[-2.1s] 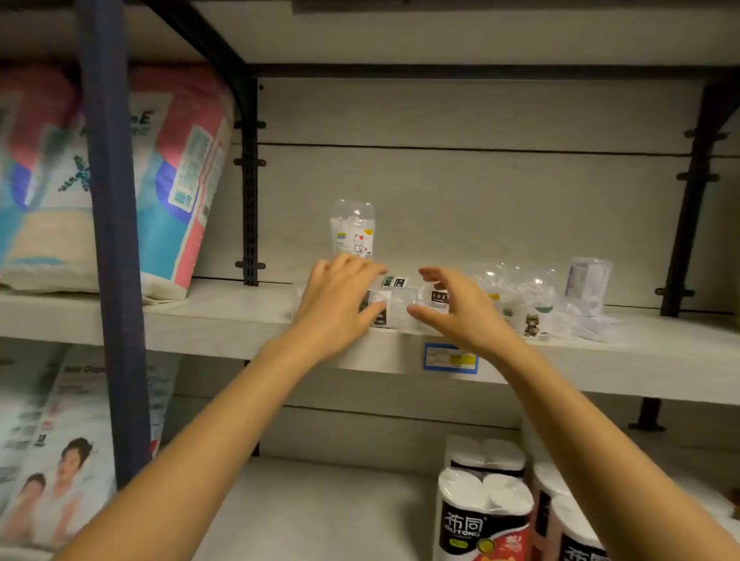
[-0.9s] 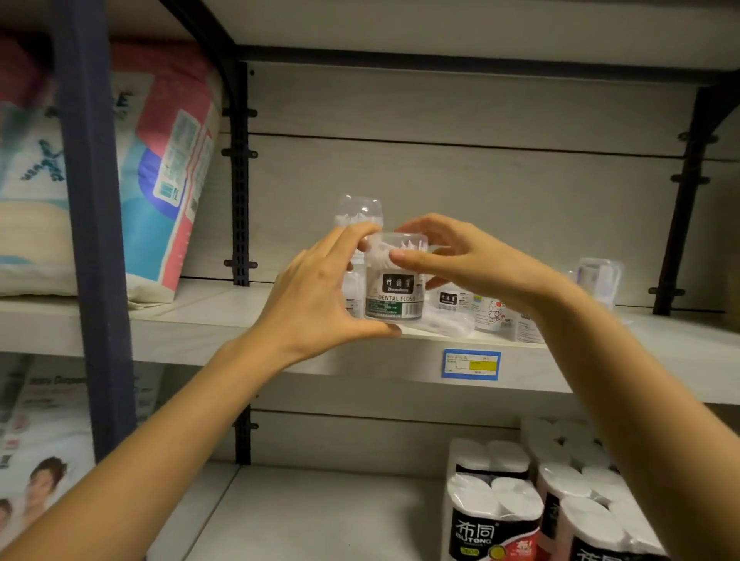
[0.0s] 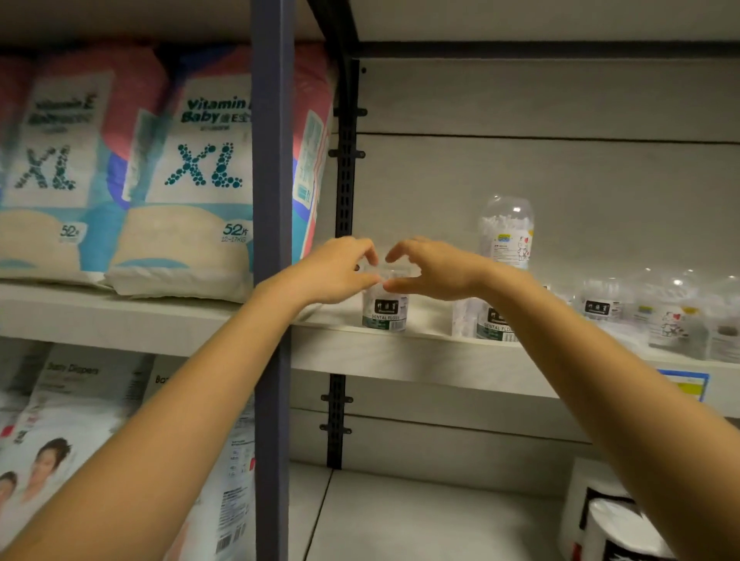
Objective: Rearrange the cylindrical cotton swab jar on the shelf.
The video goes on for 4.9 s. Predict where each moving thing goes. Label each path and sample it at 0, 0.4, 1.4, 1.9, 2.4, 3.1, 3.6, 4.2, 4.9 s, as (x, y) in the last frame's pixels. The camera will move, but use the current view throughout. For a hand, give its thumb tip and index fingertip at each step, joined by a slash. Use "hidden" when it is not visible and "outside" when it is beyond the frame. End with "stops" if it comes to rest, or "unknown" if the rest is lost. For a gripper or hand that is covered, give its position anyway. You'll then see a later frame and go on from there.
clear floss jar with black and green label: (385, 301) (374, 288) (388, 280) (388, 280) (388, 280) (388, 280) (377, 283) stops
clear floss jar with black and green label: (497, 319) (500, 316) (505, 310) (544, 289) (475, 304) (411, 296) (418, 289) (410, 287) (410, 287)
flat clear box with purple label: (464, 317) (464, 317) (464, 317) (464, 317) (464, 317) (464, 317) (464, 317) (464, 317) (460, 273)
left hand: (383, 277)/(380, 264) (373, 266)/(372, 259) (463, 292)/(468, 279) (525, 255)/(526, 268) (464, 284)/(478, 281) (403, 284)/(394, 262) (358, 264)/(380, 253) (384, 248)/(399, 243) (435, 251)/(433, 265)
right hand: (385, 283)/(387, 257) (379, 271)/(376, 258) (484, 303)/(520, 283) (554, 289)/(524, 266) (509, 267)/(469, 252) (409, 277)/(411, 256) (406, 273)/(406, 258) (429, 228)/(440, 226) (472, 292)/(492, 274)

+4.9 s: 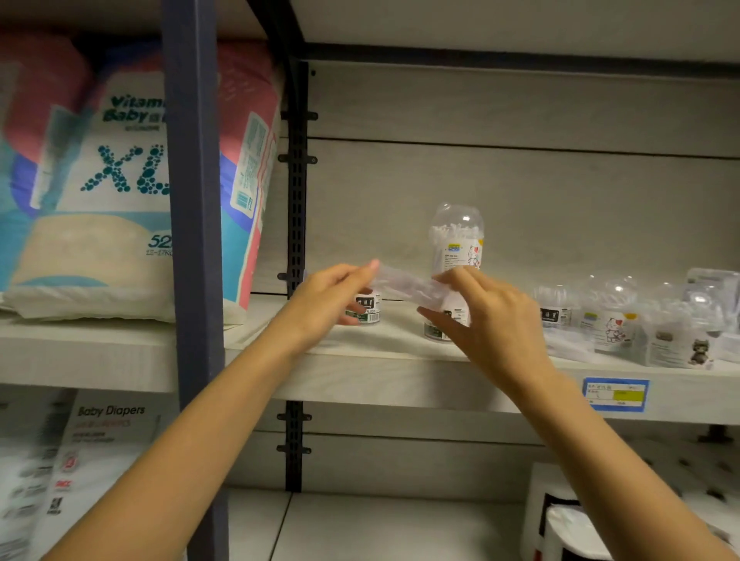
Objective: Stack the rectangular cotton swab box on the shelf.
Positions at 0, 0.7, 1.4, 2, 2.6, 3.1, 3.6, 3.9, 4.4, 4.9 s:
flat clear box with purple label: (408, 286) (416, 311) (454, 294) (588, 316) outside outside stops
flat clear box with purple label: (713, 294) (713, 294) (713, 294) (713, 294) (713, 294) (713, 294) (713, 294) (729, 309) outside outside
left hand: (380, 264)/(381, 277) (385, 311)/(389, 267) (404, 290)/(411, 286) (543, 311)/(526, 303) outside outside outside outside outside outside
right hand: (420, 306)/(440, 287) (432, 314)/(441, 264) (467, 311)/(442, 302) (584, 343)/(590, 271) outside outside outside (713, 275)/outside outside outside

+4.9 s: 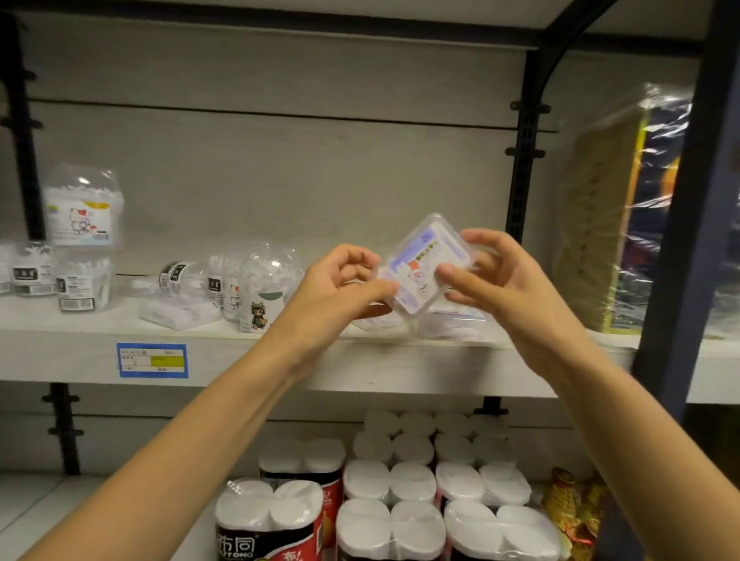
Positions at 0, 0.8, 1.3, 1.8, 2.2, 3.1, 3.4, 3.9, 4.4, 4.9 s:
flat clear box with purple label: (452, 323) (452, 323) (452, 323) (452, 323) (452, 323) (452, 323) (452, 323) (453, 316) (442, 304) (442, 304)
flat clear box with purple label: (424, 265) (464, 269) (457, 297) (455, 292) (455, 292) (455, 292) (455, 292) (453, 295) (445, 290) (445, 290)
flat clear box with purple label: (378, 319) (378, 319) (378, 319) (378, 319) (384, 317) (409, 260) (452, 239) (453, 272) (449, 266) (449, 266)
left hand: (396, 282)/(390, 266) (422, 257)/(414, 238) (439, 295)/(435, 280) (369, 256)/(383, 253) (340, 256)/(355, 251) (388, 241)/(389, 239) (435, 226)/(438, 241) (440, 325)/(425, 283) (400, 317)/(402, 286) (352, 337)/(356, 332)
right hand: (447, 270)/(449, 236) (449, 292)/(445, 252) (459, 322)/(445, 286) (398, 292)/(392, 257) (356, 319)/(378, 286) (414, 296)/(418, 233) (458, 263)/(454, 231) (470, 329)/(462, 272) (492, 276)/(494, 218) (308, 301)/(344, 276)

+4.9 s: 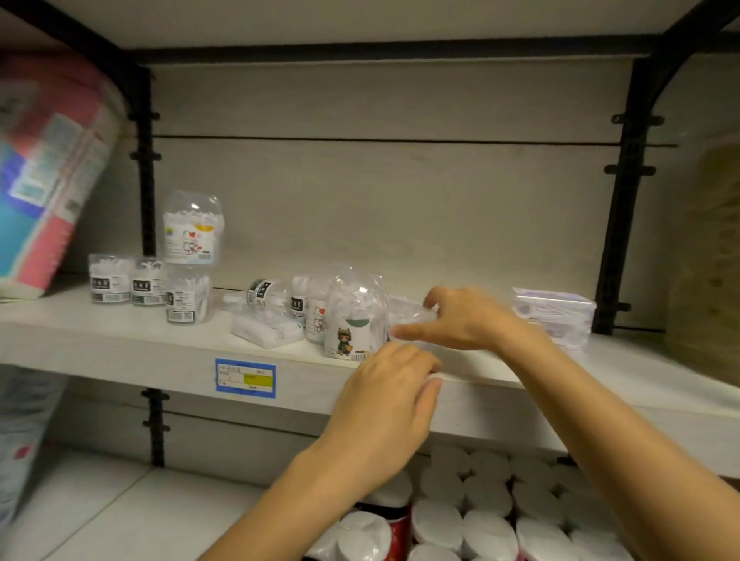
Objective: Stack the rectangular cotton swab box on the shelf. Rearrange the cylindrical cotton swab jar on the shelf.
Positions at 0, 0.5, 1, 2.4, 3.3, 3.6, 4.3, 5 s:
clear floss jar with black and green label: (408, 320) (470, 274) (542, 296) outside (24, 285) (53, 285) (68, 283) (68, 283)
left hand: (442, 373)/(444, 367) (480, 338)/(424, 247) (513, 319)/(513, 248) (8, 314)/outside outside/(37, 247) (4, 269)/(48, 249) (135, 321)/(136, 326) (323, 320)/(339, 276)
right hand: (390, 328)/(424, 302) (487, 300)/(464, 303) (548, 257)/(511, 273) outside/(60, 245) (29, 272)/(62, 245) (55, 273)/(76, 247) (162, 332)/(157, 331) (328, 310)/(378, 265)

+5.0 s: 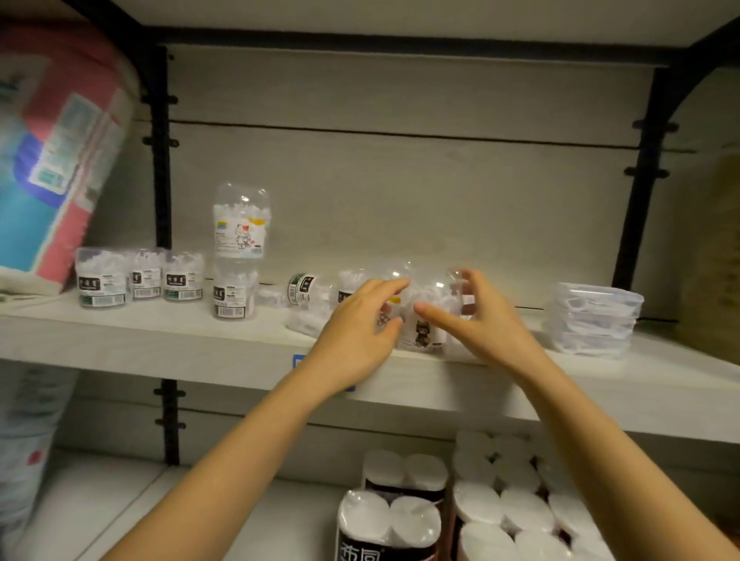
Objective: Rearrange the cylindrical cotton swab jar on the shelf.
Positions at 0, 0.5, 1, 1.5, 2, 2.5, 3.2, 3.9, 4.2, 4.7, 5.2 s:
flat clear box with purple label: (590, 342) (590, 342) (590, 342) (590, 342) (540, 338) (514, 330) stops
flat clear box with purple label: (593, 322) (593, 322) (593, 322) (593, 322) (546, 317) (536, 315) (521, 311) stops
flat clear box with purple label: (598, 300) (598, 300) (598, 300) (598, 300) (550, 294) (521, 288) stops
domed swab jar with dark cartoon figure: (435, 315) (448, 276) (559, 307) (704, 314) (597, 317) (582, 311) (575, 306) stops
domed swab jar with white cat label: (395, 291) (395, 291) (395, 291) (395, 291) (395, 291) (395, 291) (395, 291) (388, 300) (391, 271) (406, 292) (620, 306)
left hand: (402, 315)/(413, 272) (428, 266)/(429, 230) (539, 297)/(538, 247) (610, 305)/(611, 256) (545, 313)/(552, 272) (569, 286)/(584, 267) (557, 254)/(534, 267) (337, 273)/(342, 267) (358, 247)/(365, 234) (394, 246)/(418, 265) (611, 267)/(598, 270)
right hand: (413, 306)/(444, 261) (464, 254)/(439, 245) (560, 297)/(551, 258) (689, 312)/(701, 265) (601, 314)/(595, 279) (591, 298)/(586, 266) (605, 248)/(592, 248) (364, 287)/(398, 266) (375, 255)/(395, 246) (403, 268)/(402, 261) (640, 292)/(601, 261)

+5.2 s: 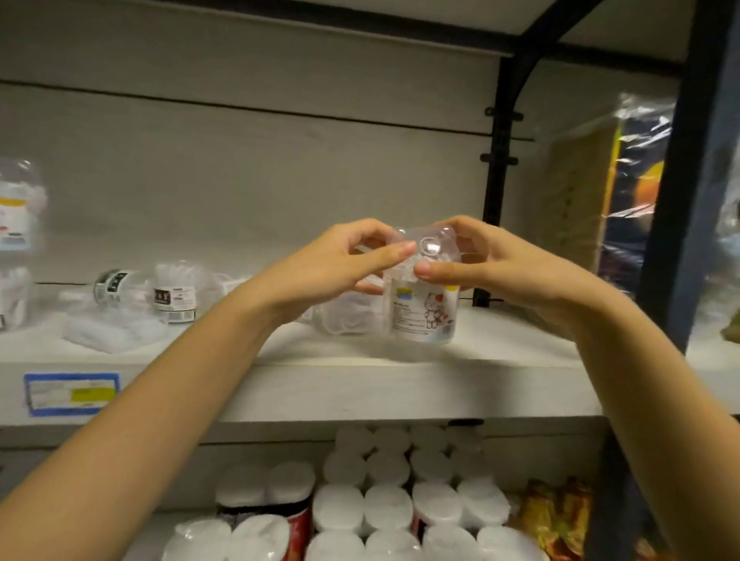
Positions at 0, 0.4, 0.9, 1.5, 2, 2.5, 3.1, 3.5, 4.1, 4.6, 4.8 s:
domed swab jar with white cat label: (424, 287) (486, 305) (480, 296) (477, 292) (477, 292) (477, 292) (477, 292) (477, 292) hidden hidden hidden
clear floss jar with black and green label: (182, 293) (182, 293) (182, 293) (182, 293) (182, 293) (182, 291) (2, 276) outside outside outside outside
clear floss jar with black and green label: (123, 289) (123, 289) (123, 289) (123, 289) (123, 289) (123, 289) hidden hidden (122, 275) (27, 275) (19, 305)
left hand: (412, 245)/(412, 250) (488, 280)/(473, 266) (477, 272)/(472, 247) (368, 307)/(372, 324) (79, 293)/(87, 305) (12, 285)/(17, 298) (5, 238)/(80, 252) outside outside outside outside
right hand: (419, 270)/(413, 241) (480, 295)/(476, 259) (475, 282)/(485, 250) (444, 334)/(434, 327) (195, 301)/(194, 297) (161, 279)/(198, 252) outside/(34, 229) (94, 238)/(129, 232) (117, 283)/(157, 255) (33, 254)/(66, 232) (56, 282)/(39, 256)

